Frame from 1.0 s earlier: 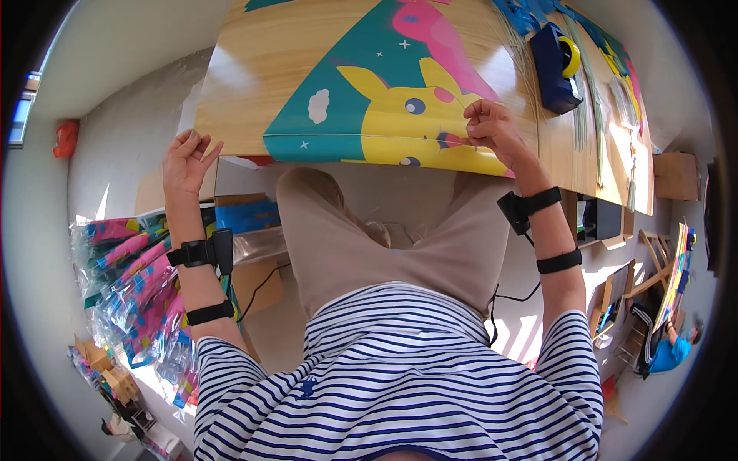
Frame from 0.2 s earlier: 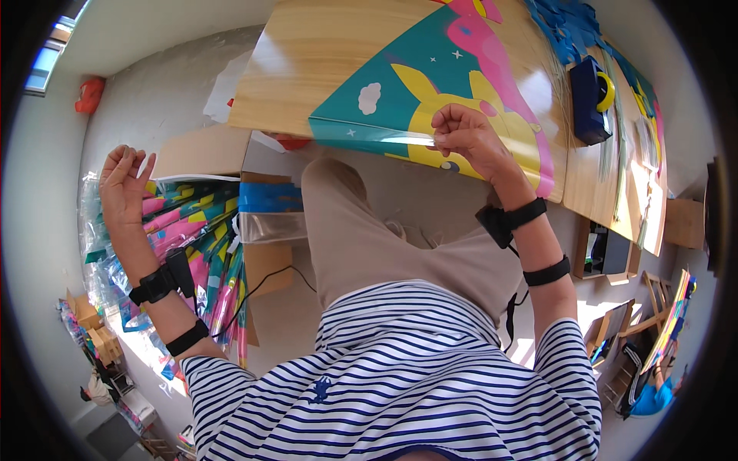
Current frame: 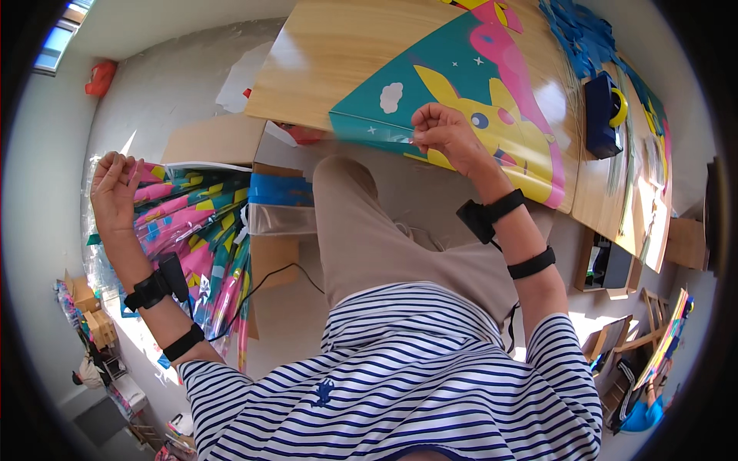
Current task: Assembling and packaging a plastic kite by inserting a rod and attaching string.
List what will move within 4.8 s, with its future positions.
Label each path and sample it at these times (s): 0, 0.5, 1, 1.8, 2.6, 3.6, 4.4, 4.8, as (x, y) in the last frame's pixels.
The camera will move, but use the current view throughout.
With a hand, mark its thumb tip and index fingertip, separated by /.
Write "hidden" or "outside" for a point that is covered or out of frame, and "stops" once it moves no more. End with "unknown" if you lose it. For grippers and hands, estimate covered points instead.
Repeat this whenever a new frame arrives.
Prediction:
long strip of clear tape: (268, 141) (268, 151) (275, 153) (344, 119) (452, 129) (448, 128) (448, 138) (443, 135)
left hand: (120, 161)/(117, 154) (135, 166)/(133, 162) (135, 162)/(132, 158) (185, 112)/(182, 107) (317, 96)/(314, 93) (317, 98)/(316, 96) (315, 98)/(312, 96) (311, 101)/(308, 99)
right hand: (419, 137)/(417, 125) (412, 149)/(409, 138) (409, 154)/(407, 146) (490, 130)/(488, 119) (558, 161)/(558, 150) (558, 159)/(559, 148) (551, 171)/(550, 161) (544, 171)/(546, 162)

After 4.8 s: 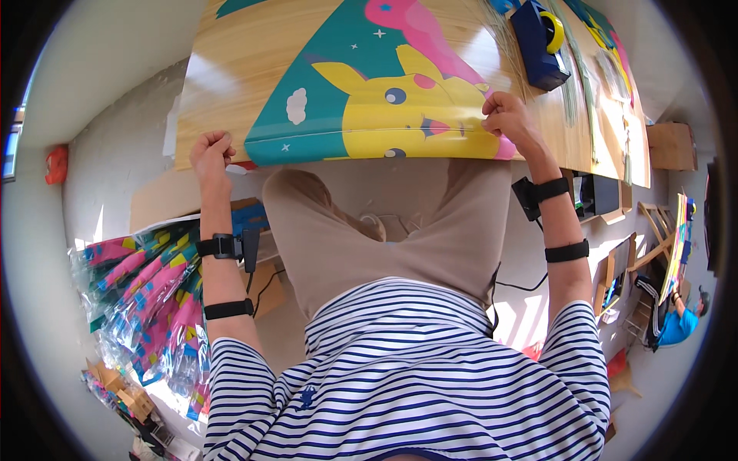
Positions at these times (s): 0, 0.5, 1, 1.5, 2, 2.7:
long strip of clear tape: (363, 123) (367, 127) (388, 130) stops
left hand: (229, 135)/(225, 134) (228, 131)/(224, 130) (236, 130)/(234, 127) (257, 134)/(255, 131) stops
right hand: (488, 123)/(487, 113) (494, 119)/(495, 110) (514, 129)/(512, 118) (519, 134)/(516, 124) stops

